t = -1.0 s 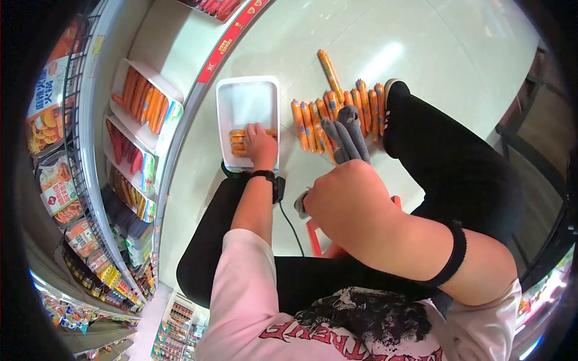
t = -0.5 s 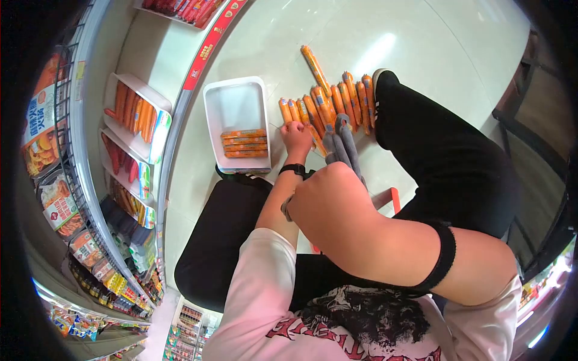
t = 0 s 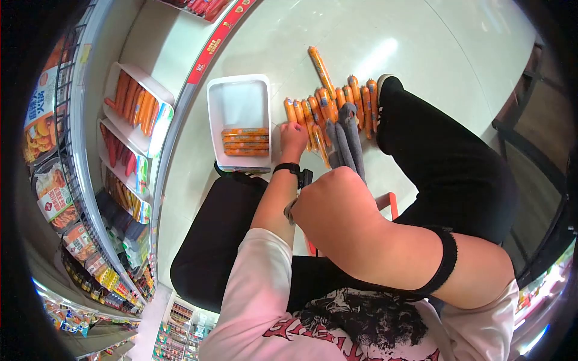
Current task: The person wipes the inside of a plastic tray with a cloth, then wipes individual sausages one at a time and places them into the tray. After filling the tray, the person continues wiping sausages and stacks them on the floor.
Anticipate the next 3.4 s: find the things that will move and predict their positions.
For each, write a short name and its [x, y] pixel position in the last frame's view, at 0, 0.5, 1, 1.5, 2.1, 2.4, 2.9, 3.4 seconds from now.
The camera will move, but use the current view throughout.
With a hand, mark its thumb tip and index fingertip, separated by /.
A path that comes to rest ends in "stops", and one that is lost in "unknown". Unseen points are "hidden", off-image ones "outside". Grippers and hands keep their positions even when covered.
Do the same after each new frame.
gray cloth: [344, 140] [355, 148] [358, 143] [213, 210] [140, 162] [163, 130] [153, 177] [149, 172]
orange wrapped sausage: [321, 144] [323, 144] [312, 143] [240, 225] [161, 207] [154, 198] [168, 243] hidden
left hand: [303, 125]/[298, 128] [325, 136]/[316, 139] [320, 145]/[311, 146] [214, 185]/[223, 184] [175, 162]/[189, 143] [160, 188]/[180, 172] [176, 214]/[180, 201] [138, 210]/[165, 192]
right hand: [336, 222]/[331, 222] [352, 227]/[357, 226] [318, 224]/[337, 209] [186, 208]/[197, 181] [150, 184]/[147, 157] [171, 111]/[181, 122] [150, 179]/[168, 174] [154, 166]/[154, 166]

